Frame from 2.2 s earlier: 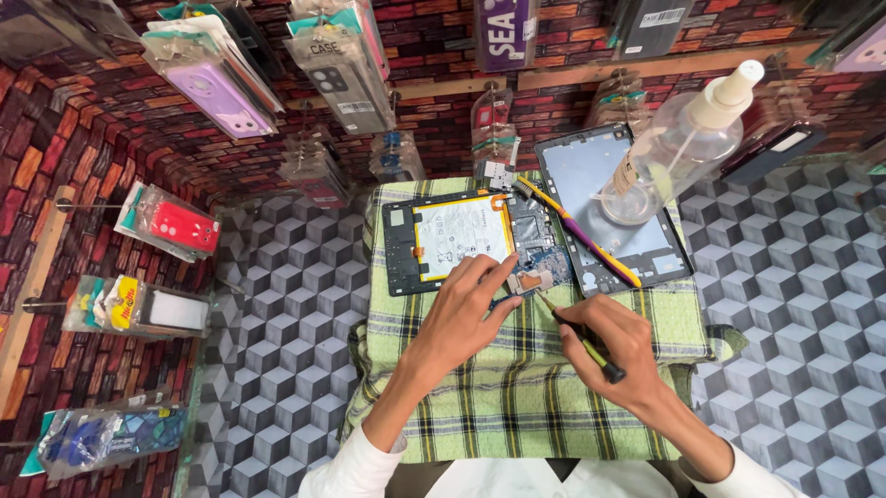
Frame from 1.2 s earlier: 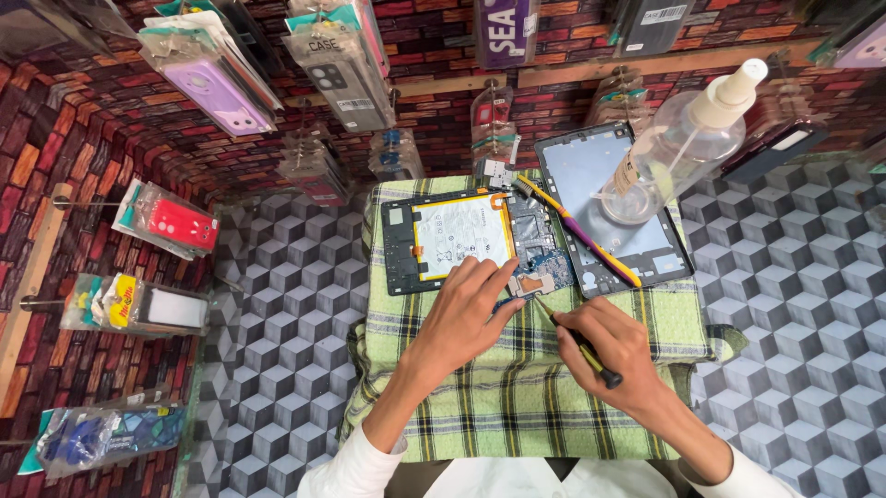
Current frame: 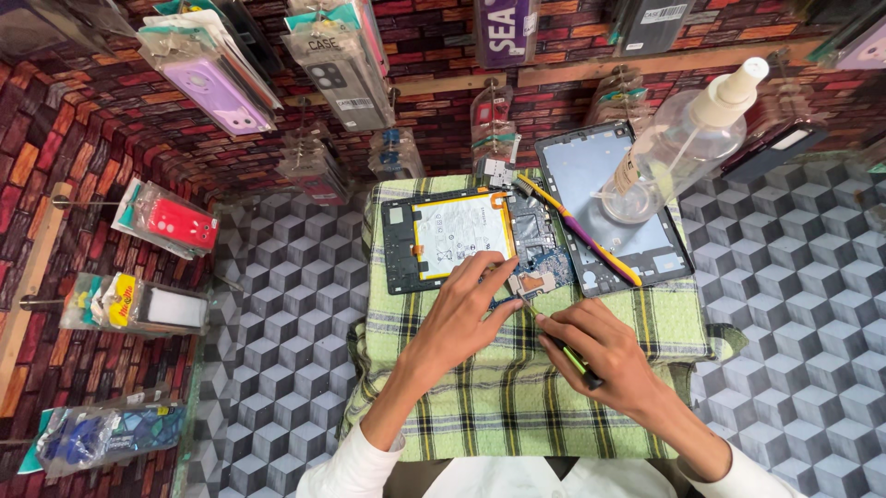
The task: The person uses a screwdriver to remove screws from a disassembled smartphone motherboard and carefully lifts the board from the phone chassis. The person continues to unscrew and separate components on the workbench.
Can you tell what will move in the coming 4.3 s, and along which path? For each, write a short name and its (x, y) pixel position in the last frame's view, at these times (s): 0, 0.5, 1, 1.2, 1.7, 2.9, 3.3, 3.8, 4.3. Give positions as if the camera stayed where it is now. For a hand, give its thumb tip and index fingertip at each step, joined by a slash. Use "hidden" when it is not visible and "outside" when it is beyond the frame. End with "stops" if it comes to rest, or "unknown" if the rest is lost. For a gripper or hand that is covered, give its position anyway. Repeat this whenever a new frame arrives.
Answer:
left hand: (518, 305)/(515, 258) (517, 305)/(518, 261) (510, 302)/(518, 262) (509, 302)/(518, 263) (511, 302)/(519, 262) (496, 295)/(519, 260) (487, 298)/(519, 258) (501, 293)/(520, 260) (508, 294)/(521, 260)

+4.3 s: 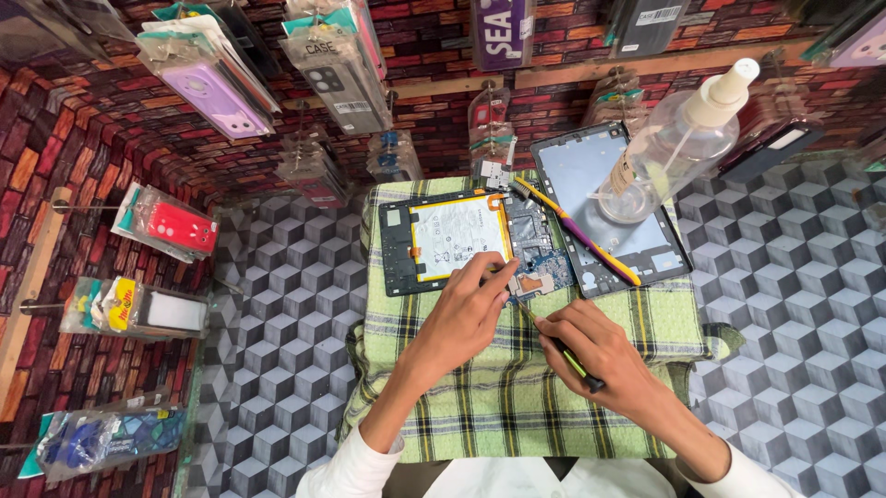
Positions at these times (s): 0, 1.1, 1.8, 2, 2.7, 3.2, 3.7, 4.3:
left hand: (504, 295)/(517, 261) (483, 299)/(517, 260) (487, 295)/(516, 258) (486, 295)/(515, 259) (488, 320)/(484, 278) (487, 318)/(494, 288) (484, 316)/(489, 300) (486, 315)/(494, 289)

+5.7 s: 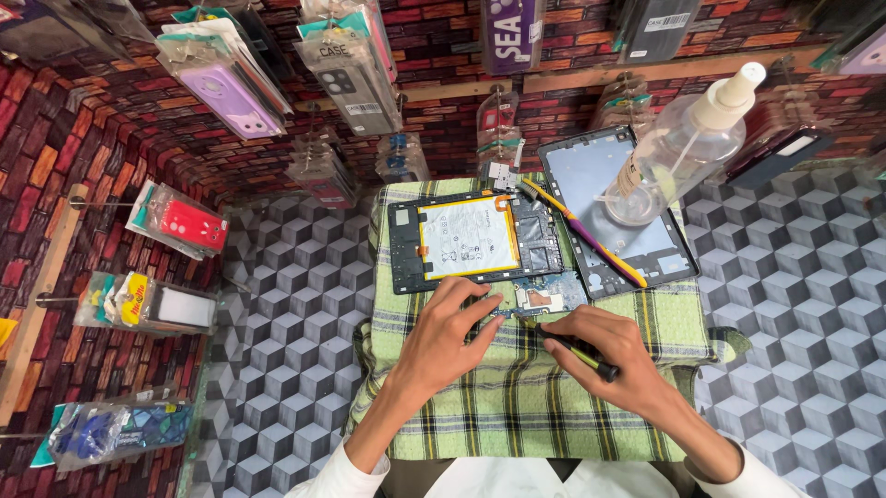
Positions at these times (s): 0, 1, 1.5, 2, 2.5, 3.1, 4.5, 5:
black and green screwdriver: (570, 347) (575, 348) (557, 369) (550, 362) (569, 364) (578, 350) (573, 346) (569, 322)
left hand: (498, 322)/(500, 299) (497, 324)/(500, 302) (497, 323)/(500, 302) (499, 322)/(502, 301) (501, 326)/(495, 304) (499, 300)/(505, 262) (501, 294)/(511, 280) (501, 296)/(509, 285)
right hand: (550, 347)/(548, 331) (548, 337)/(550, 332) (539, 357)/(536, 344) (538, 354)/(532, 336) (546, 349)/(548, 344) (554, 336)/(553, 328) (547, 336)/(545, 318) (546, 306)/(557, 324)

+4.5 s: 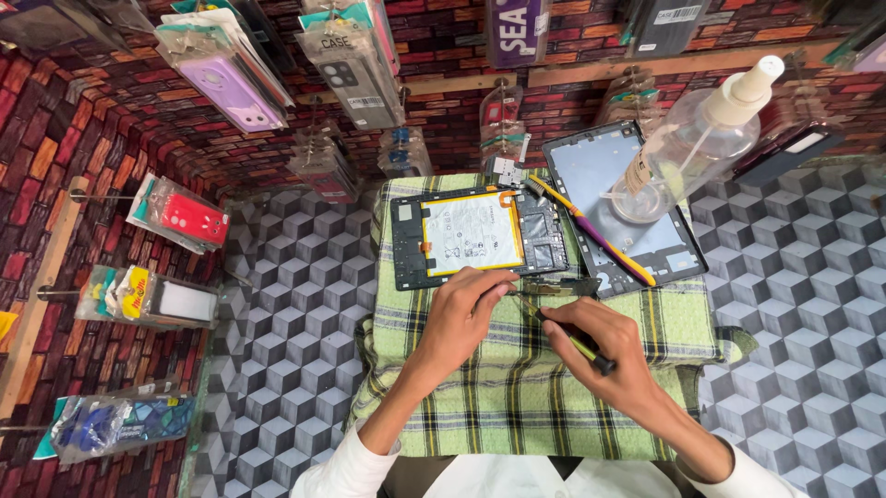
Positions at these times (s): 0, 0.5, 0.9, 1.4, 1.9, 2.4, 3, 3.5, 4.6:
black and green screwdriver: (574, 340) (571, 317) (579, 332) (593, 312) (598, 290) (618, 281) (631, 277) (622, 282) (568, 336)
blue motherboard: (552, 288) (538, 289) (548, 287) (541, 285) (541, 283) (551, 277) (559, 275) (553, 279) (552, 268)
left hand: (503, 288)/(512, 273) (502, 290)/(511, 279) (504, 288)/(512, 263) (504, 290)/(506, 252) (493, 281)/(502, 253) (516, 310)/(524, 252) (505, 293)/(512, 268) (507, 285)/(525, 272) (498, 274)/(519, 262)
right hand: (549, 330)/(547, 313) (547, 300)/(558, 318) (556, 308)/(553, 311) (569, 309)/(576, 282) (548, 305)/(572, 285) (566, 296)/(593, 280) (575, 293)/(604, 274) (573, 293)/(594, 274) (546, 326)/(539, 314)

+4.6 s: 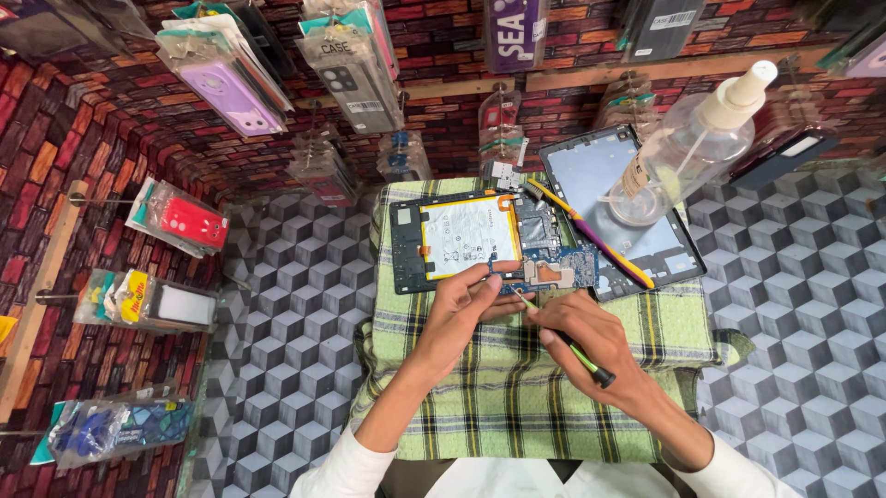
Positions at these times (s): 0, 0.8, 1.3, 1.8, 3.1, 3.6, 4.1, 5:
black and green screwdriver: (568, 340) (562, 345) (570, 346) (562, 346) (616, 296) (617, 296) (610, 317) (588, 296)
blue motherboard: (551, 273) (552, 273) (549, 271) (549, 268) (539, 291) (532, 293) stops
left hand: (498, 278)/(518, 267) (498, 279)/(520, 274) (499, 279)/(518, 275) (500, 280)/(519, 274) (528, 320)/(525, 273) (527, 325)/(529, 275) (523, 314)/(525, 278) (517, 307)/(512, 254)
right hand: (545, 330)/(539, 318) (541, 332)/(533, 316) (546, 332)/(541, 321) (544, 331)/(535, 317) (589, 285)/(591, 274) (576, 295)/(593, 264) (589, 300)/(597, 273) (592, 307)/(590, 280)

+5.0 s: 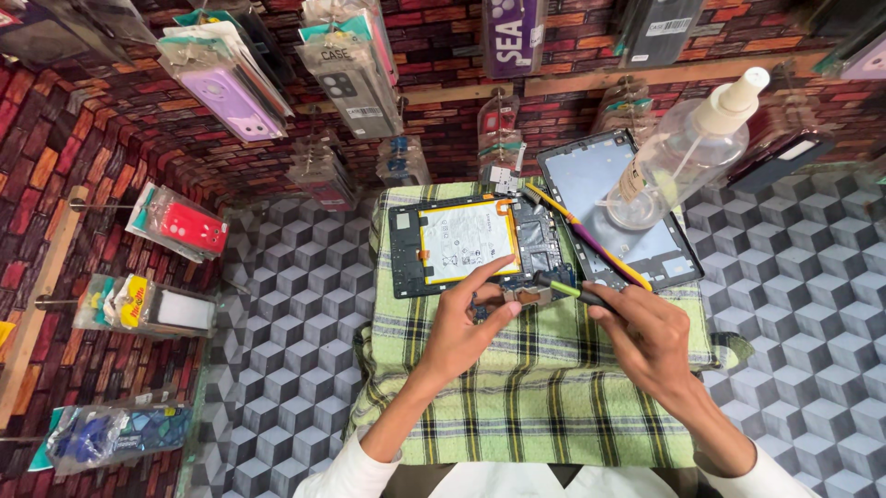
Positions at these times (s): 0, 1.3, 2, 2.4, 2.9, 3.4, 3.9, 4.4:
black and green screwdriver: (588, 297) (572, 309) (578, 305) (581, 303) (580, 303) (579, 304) (591, 292) (588, 292)
blue motherboard: (527, 293) (528, 288) (525, 287) (520, 282) (520, 282) (520, 281) (510, 270) (510, 272)
left hand: (518, 309)/(513, 257) (515, 304)/(509, 253) (515, 304)/(512, 258) (510, 300)/(506, 253) (511, 298)/(507, 252) (510, 299)/(507, 253) (501, 289)/(494, 244) (501, 290)/(496, 245)
right hand: (593, 309)/(591, 282) (576, 318)/(577, 300) (583, 312)/(586, 299) (587, 312)/(590, 300) (586, 311)/(588, 295) (584, 311)/(585, 293) (596, 303)/(597, 292) (593, 302)/(594, 289)

